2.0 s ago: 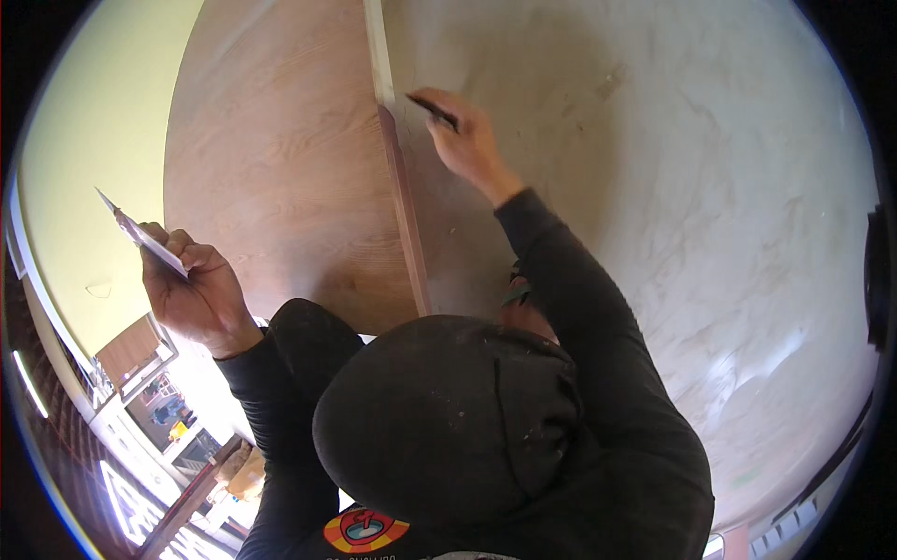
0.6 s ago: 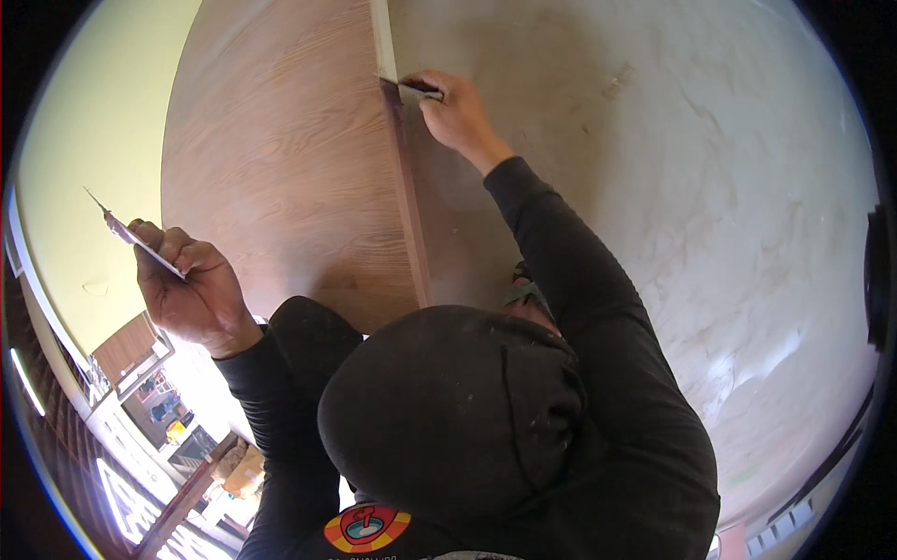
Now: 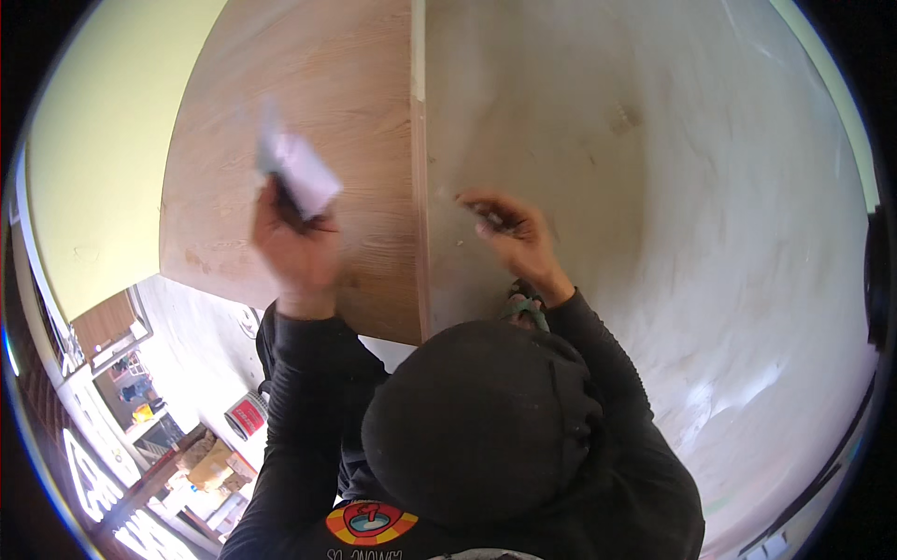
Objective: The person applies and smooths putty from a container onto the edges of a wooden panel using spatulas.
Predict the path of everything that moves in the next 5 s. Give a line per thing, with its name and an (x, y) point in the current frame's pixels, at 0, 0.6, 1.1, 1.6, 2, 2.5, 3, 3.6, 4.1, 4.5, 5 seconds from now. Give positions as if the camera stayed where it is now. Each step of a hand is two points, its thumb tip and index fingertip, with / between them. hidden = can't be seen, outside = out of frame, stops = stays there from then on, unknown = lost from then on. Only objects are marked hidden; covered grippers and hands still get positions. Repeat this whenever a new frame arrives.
wide metal putty scraper: (293, 168) (384, 161) (297, 140) (252, 183) (253, 171) (249, 163) (252, 154) (250, 149) (244, 156) (248, 156) (369, 151)
black-handled putty scraper: (484, 213) (490, 172) (435, 179) (432, 131) (441, 67) (458, 63) (438, 72) (446, 105) (434, 84) (427, 99) (410, 161)
left hand: (263, 193)/(272, 166) (350, 176)/(352, 153) (263, 170)/(253, 153) (216, 214)/(208, 187) (215, 197)/(208, 169) (214, 190)/(209, 160) (219, 178)/(215, 149) (216, 173)/(213, 143) (211, 179)/(209, 151) (216, 178)/(215, 153) (347, 171)/(369, 150)
right hand: (488, 234)/(466, 202) (507, 193)/(481, 157) (463, 192)/(430, 164) (438, 147)/(424, 116) (454, 91)/(441, 65) (461, 82)/(451, 65) (450, 90)/(439, 71) (452, 119)/(436, 92) (440, 103)/(421, 74) (441, 113)/(419, 89) (439, 173)/(402, 144)

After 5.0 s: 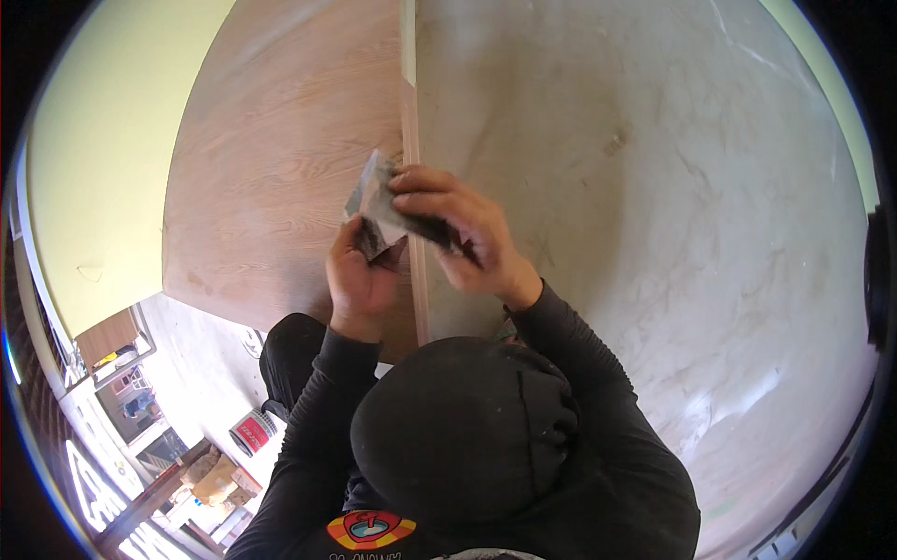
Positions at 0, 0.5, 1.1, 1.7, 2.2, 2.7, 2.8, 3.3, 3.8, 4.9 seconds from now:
wide metal putty scraper: (370, 196) (293, 191) (265, 198) (281, 205) (386, 191) (375, 178) (380, 173) (352, 174) (359, 149) (301, 148)
black-handled putty scraper: (413, 217) (443, 92) (449, 290) (448, 185) (444, 211) (432, 150) (430, 153) (364, 185) (439, 143) (437, 96)
left hand: (349, 218)/(370, 196) (258, 208)/(268, 181) (232, 224)/(237, 196) (248, 231)/(252, 205) (360, 206)/(365, 181) (352, 187)/(353, 172) (362, 185)/(361, 173) (334, 186)/(342, 163) (325, 159)/(329, 140) (296, 145)/(310, 124)
right hand: (443, 227)/(406, 202) (455, 104)/(438, 77) (476, 298)/(446, 274) (471, 178)/(458, 178) (459, 214)/(414, 179) (485, 187)/(425, 153) (478, 190)/(423, 162) (401, 231)/(364, 186) (481, 168)/(435, 130) (445, 115)/(416, 78)

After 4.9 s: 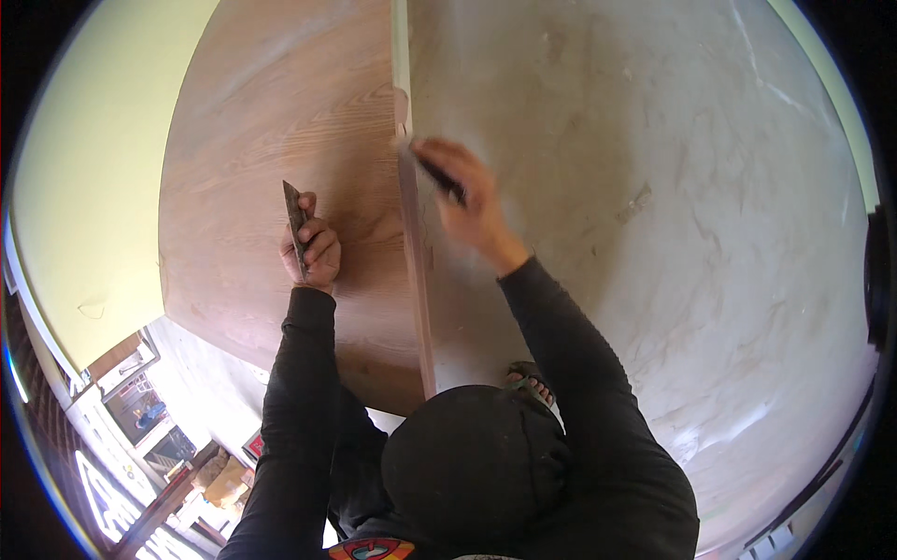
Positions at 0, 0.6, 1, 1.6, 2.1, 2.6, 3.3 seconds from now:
black-handled putty scraper: (433, 171) (452, 165) (409, 103) (426, 99) (429, 53) (444, 40) (439, 234)
right hand: (442, 189)/(410, 153) (466, 188)/(430, 156) (429, 119)/(409, 85) (445, 117)/(414, 86) (452, 71)/(436, 37) (453, 56)/(433, 23) (462, 244)/(431, 216)

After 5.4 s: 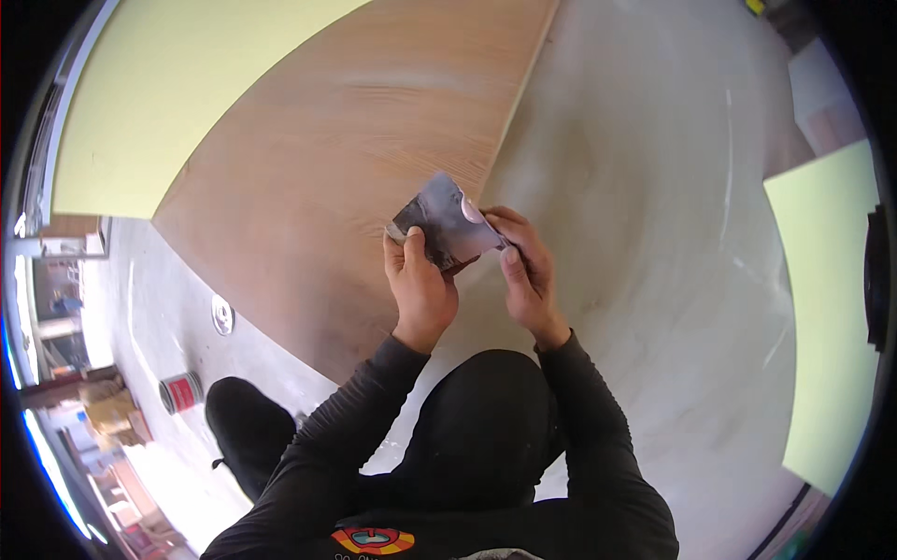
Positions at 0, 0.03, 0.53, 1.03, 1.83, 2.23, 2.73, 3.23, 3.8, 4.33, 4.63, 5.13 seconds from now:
wide metal putty scraper: (446, 224) (440, 222) (334, 224) (278, 188) (439, 162) (367, 172) (337, 255) (339, 257) (340, 257) (341, 258) (327, 262) (332, 261)
black-handled putty scraper: (510, 245) (505, 245) (358, 175) (345, 221) (478, 157) (516, 179) (464, 168) (487, 148) (485, 129) (501, 123) (474, 173) (471, 155)
left hand: (414, 229)/(415, 214) (412, 228)/(412, 213) (318, 231)/(323, 226) (260, 201)/(267, 185) (422, 164)/(425, 161) (339, 180)/(349, 169) (332, 254)/(342, 240) (333, 256)/(342, 242) (333, 267)/(344, 242) (332, 269)/(343, 243) (327, 260)/(335, 245) (327, 268)/(340, 244)
right hand: (520, 246)/(501, 217) (513, 248)/(495, 220) (381, 221)/(366, 195) (351, 274)/(355, 229) (490, 189)/(475, 166) (511, 186)/(504, 166) (472, 185)/(468, 157) (487, 162)/(483, 137) (490, 148)/(487, 123) (500, 136)/(496, 115) (487, 178)/(479, 154) (483, 161)/(479, 137)

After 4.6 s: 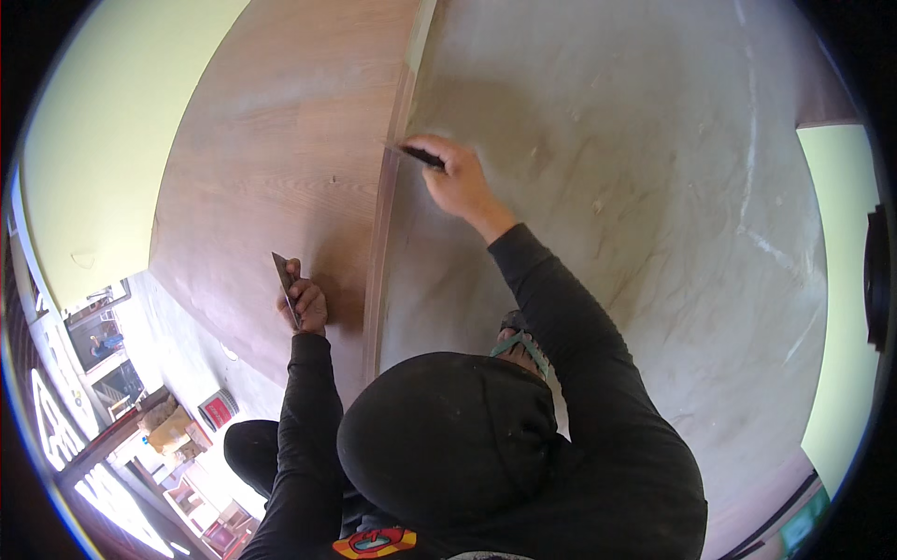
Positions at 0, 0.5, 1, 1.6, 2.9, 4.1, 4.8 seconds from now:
wide metal putty scraper: (286, 286) (289, 286) (312, 287) (360, 194) (342, 184) (303, 123) (439, 194)
black-handled putty scraper: (418, 154) (411, 132) (435, 120) (412, 199) (408, 230) (598, 282) (478, 206)
left hand: (285, 285)/(291, 265) (284, 296)/(293, 265) (294, 279)/(303, 256) (337, 206)/(340, 186) (311, 197)/(303, 181) (279, 137)/(296, 123) (420, 193)/(432, 173)
right hand: (438, 156)/(419, 129) (429, 133)/(415, 107) (443, 133)/(427, 107) (447, 218)/(412, 200) (444, 244)/(409, 223) (594, 305)/(612, 269) (511, 240)/(498, 192)

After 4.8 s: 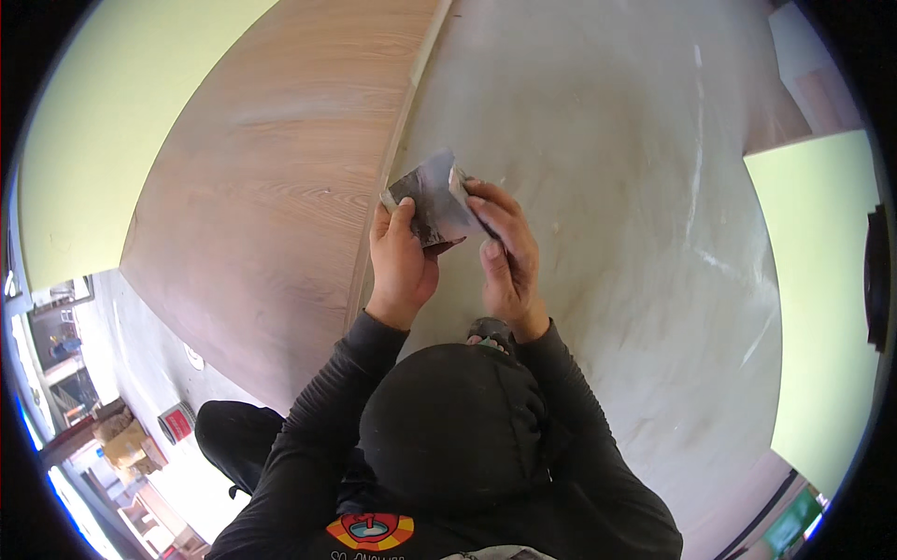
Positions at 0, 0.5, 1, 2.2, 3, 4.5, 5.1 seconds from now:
wide metal putty scraper: (426, 203) (425, 186) (302, 155) (266, 215) (275, 212) (314, 29) (302, 81)
black-handled putty scraper: (471, 207) (486, 174) (468, 135) (408, 131) (440, 55) outside (463, 65)
left hand: (409, 201)/(421, 183) (404, 184)/(406, 173) (287, 168)/(298, 157) (266, 213)/(276, 198) (269, 214)/(282, 196) (279, 53)/(288, 37) (282, 103)/(287, 91)
right hand: (501, 239)/(489, 196) (496, 214)/(480, 182) (463, 150)/(460, 127) (429, 136)/(414, 109) (448, 74)/(438, 50) outside (471, 76)/(459, 64)

